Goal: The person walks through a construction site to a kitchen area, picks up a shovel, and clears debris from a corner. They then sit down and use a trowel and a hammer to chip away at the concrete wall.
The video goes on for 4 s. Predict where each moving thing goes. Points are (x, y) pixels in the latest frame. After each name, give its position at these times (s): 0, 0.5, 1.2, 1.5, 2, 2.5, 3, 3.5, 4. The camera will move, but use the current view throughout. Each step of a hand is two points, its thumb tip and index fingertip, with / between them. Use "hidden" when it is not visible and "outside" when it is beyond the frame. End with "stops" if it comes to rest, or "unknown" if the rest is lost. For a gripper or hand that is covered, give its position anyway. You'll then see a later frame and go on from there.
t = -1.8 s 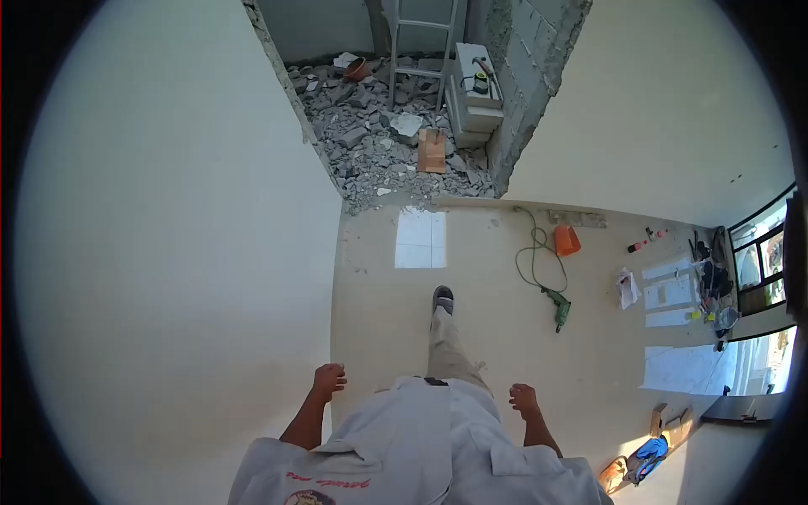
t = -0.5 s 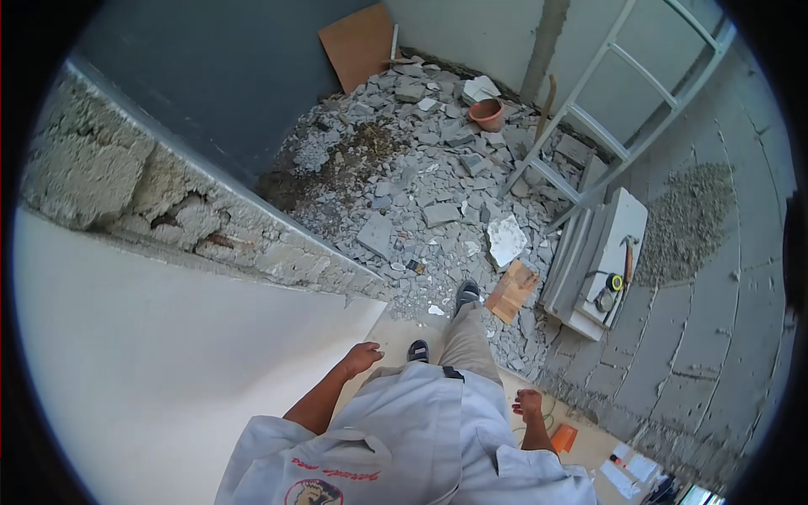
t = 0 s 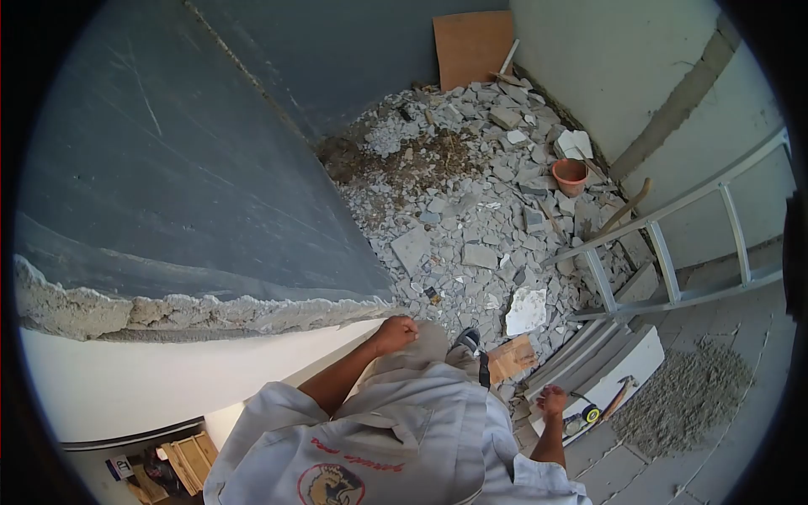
left hand: (417, 336)/(413, 336) (281, 190)/(485, 181) outside/(538, 19) (339, 30)/(499, 29) (446, 285)/(436, 298) (451, 282)/(438, 287) (444, 281)/(435, 287) (418, 228)/(412, 239) (426, 232)/(423, 245)
right hand: (546, 388)/(545, 387) (535, 349)/(534, 346) (568, 278)/(567, 279) (557, 279)/(556, 279) (572, 283)/(571, 283) (568, 266)/(568, 266) (545, 259)/(543, 261) (511, 231)/(510, 229) (529, 194)/(526, 196)

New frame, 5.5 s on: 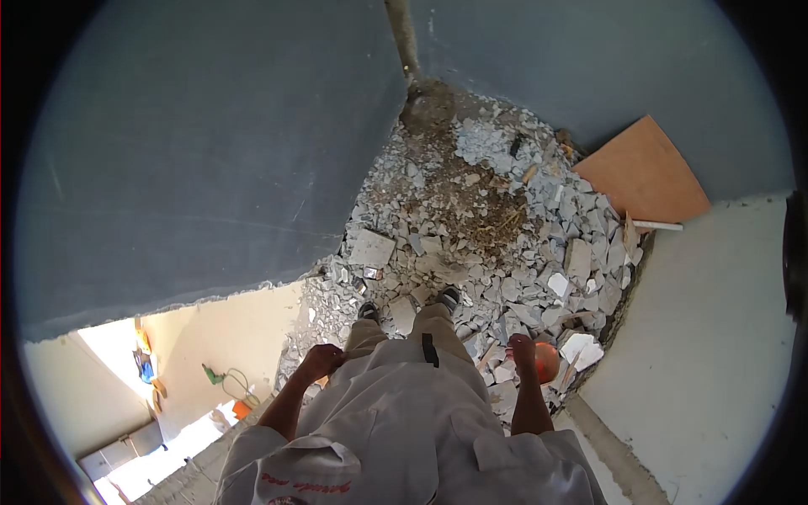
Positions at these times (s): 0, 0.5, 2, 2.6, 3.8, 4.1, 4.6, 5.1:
left hand: (345, 359)/(342, 356) (342, 382)/(341, 371) (342, 376)/(343, 367) (299, 385)/(312, 389) (183, 367)/(187, 367) (190, 384)/(195, 385) (126, 314)/(130, 314) (115, 259)/(118, 261)
right hand: (510, 341)/(509, 337) (493, 306)/(487, 303) (505, 321)/(506, 329) (369, 260)/(375, 255) (192, 299)/(198, 298) (136, 269)/(139, 265) (157, 262)/(158, 264) (127, 217)/(130, 217)

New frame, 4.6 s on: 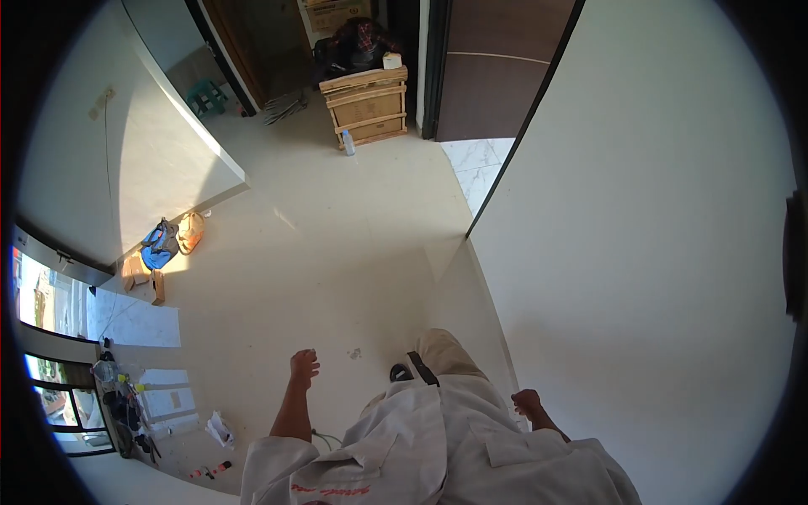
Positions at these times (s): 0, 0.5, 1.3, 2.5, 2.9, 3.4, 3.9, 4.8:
left hand: (313, 351)/(313, 351) (354, 214)/(353, 224) (417, 86)/(414, 97) (546, 94)/(542, 95) (611, 120)/(608, 123) (627, 148)/(625, 150) (657, 181)/(655, 184) (677, 207)/(674, 207)
right hand: (511, 397)/(512, 404) (502, 250)/(503, 257) (484, 180)/(498, 191) (548, 160)/(544, 166) (559, 158)/(555, 165) (609, 197)/(607, 203) (627, 204)/(623, 210) (640, 200)/(631, 207)

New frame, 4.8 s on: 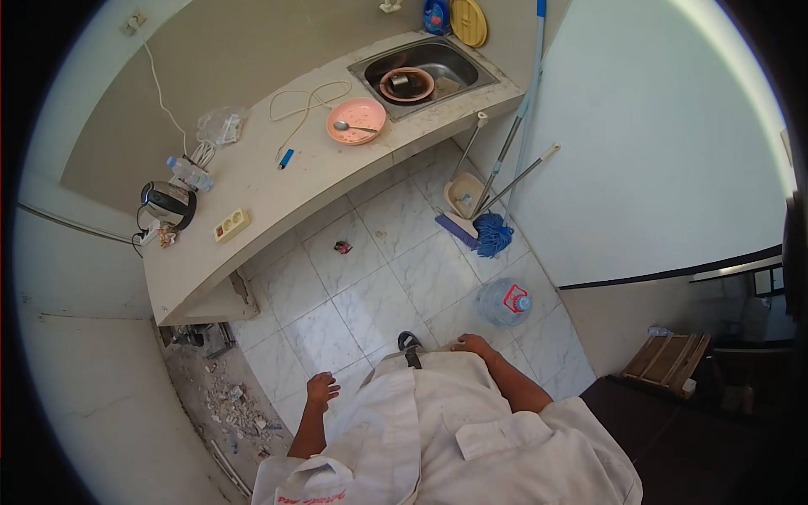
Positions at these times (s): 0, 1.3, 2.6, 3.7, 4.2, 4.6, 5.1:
left hand: (330, 374)/(331, 375) (344, 474)/(350, 472) (230, 473)/(232, 472) (204, 467)/(208, 466) (213, 474)/(216, 474) (200, 466)/(202, 466) (177, 447)/(179, 446)
right hand: (450, 351)/(457, 339) (399, 355)/(404, 354) (193, 378)/(198, 376) (240, 411)/(243, 411) (212, 408)/(216, 408) (214, 403)/(216, 406) (154, 349)/(157, 349)

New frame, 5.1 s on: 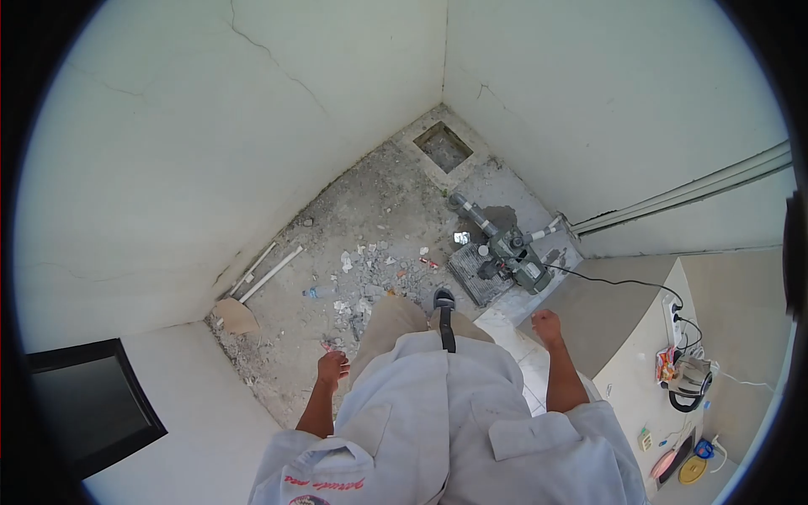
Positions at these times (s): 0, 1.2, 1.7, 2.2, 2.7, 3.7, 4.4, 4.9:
left hand: (343, 355)/(346, 355) (300, 126)/(302, 130) (313, 113)/(315, 116) (313, 114)/(314, 118) (307, 126)/(308, 131) (327, 111)/(327, 115) (349, 109)/(349, 112) (348, 117)/(352, 117)
right hand: (533, 316)/(533, 319) (430, 174)/(437, 176) (440, 154)/(475, 153) (429, 166)/(454, 162) (431, 195)/(432, 196) (437, 183)/(435, 191) (449, 203)/(456, 210) (378, 267)/(381, 275)

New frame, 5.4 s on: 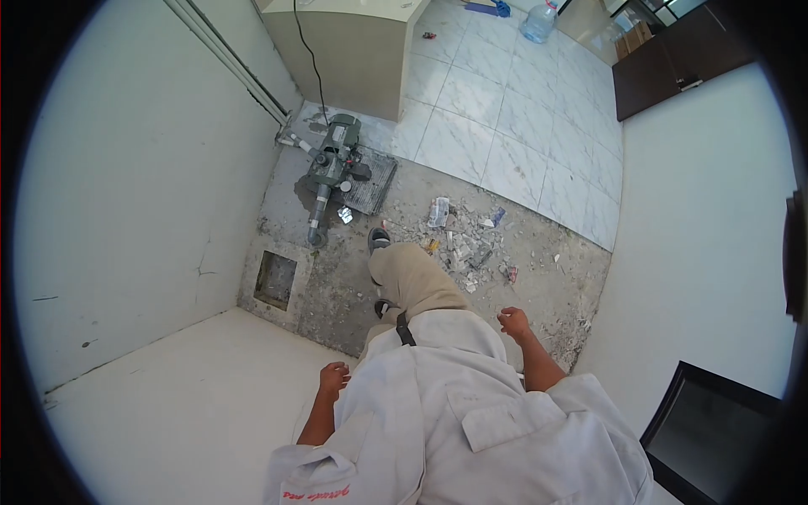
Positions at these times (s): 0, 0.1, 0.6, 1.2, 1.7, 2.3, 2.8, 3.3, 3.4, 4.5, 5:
left hand: (346, 367)/(344, 362) (340, 348)/(339, 345) (430, 116)/(425, 116) (471, 70)/(466, 79) (543, 16)/(536, 20) (591, 10)/(589, 19) (593, 16)/(587, 18) outside outside outside outside
right hand: (498, 315)/(501, 313) (502, 323)/(505, 321) (535, 220)/(535, 222) (611, 82)/(611, 83) (612, 104)/(610, 108) (648, 77)/(647, 78) (641, 51)/(640, 54) (640, 37)/(639, 39) (640, 26)/(639, 27) outside outside

